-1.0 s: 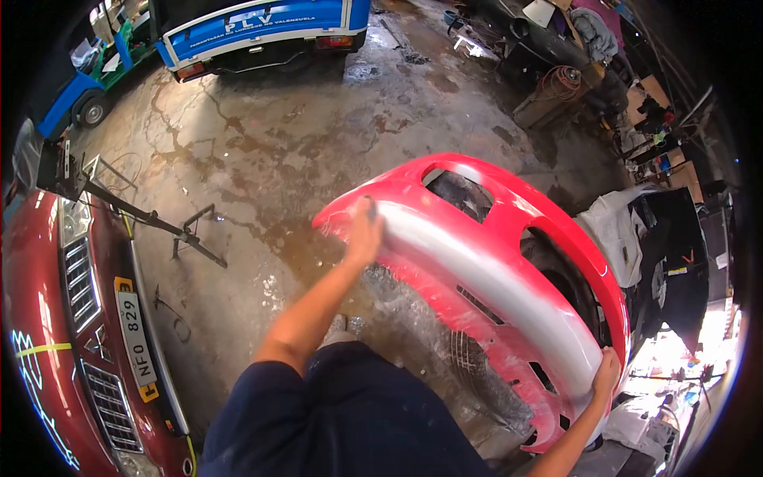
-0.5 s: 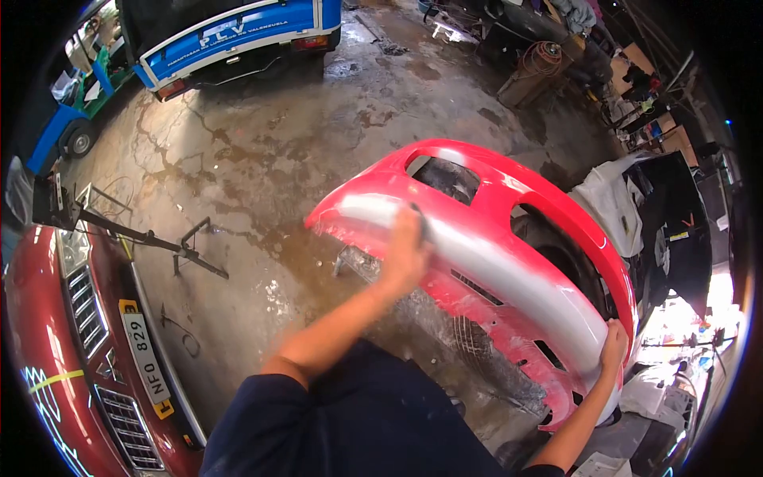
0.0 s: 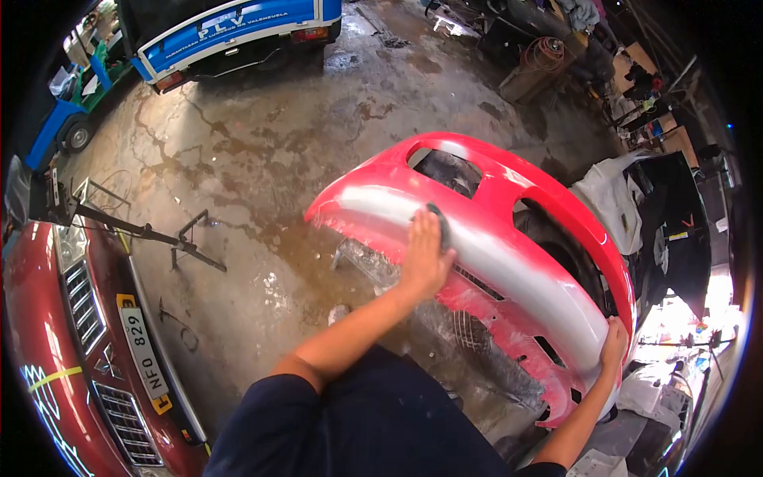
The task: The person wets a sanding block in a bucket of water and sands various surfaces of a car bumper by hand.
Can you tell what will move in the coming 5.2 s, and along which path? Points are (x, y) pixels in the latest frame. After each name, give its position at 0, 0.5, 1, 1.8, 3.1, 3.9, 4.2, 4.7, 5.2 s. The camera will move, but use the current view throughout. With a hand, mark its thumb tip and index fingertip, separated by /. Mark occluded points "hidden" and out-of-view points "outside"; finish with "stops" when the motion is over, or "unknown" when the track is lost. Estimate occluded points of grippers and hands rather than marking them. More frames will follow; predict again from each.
dark sanding block with gray sandpaper: (436, 227) (397, 202) (398, 206) (414, 238) (437, 383) (388, 372) (400, 241) (398, 219) (415, 228)
left hand: (446, 244)/(423, 210) (419, 211)/(385, 186) (422, 226)/(393, 196) (422, 263)/(409, 228) (453, 346)/(447, 360) (343, 307)/(357, 287) (381, 209)/(418, 166) (382, 210)/(430, 173) (380, 209)/(429, 174)
right hand: (613, 319)/(609, 327) (615, 318)/(611, 326) (614, 319)/(610, 329) (614, 320)/(610, 329) (421, 409)/(456, 405) (384, 369)/(383, 360) (391, 231)/(396, 235) (393, 207)/(395, 218) (412, 211)/(409, 224)

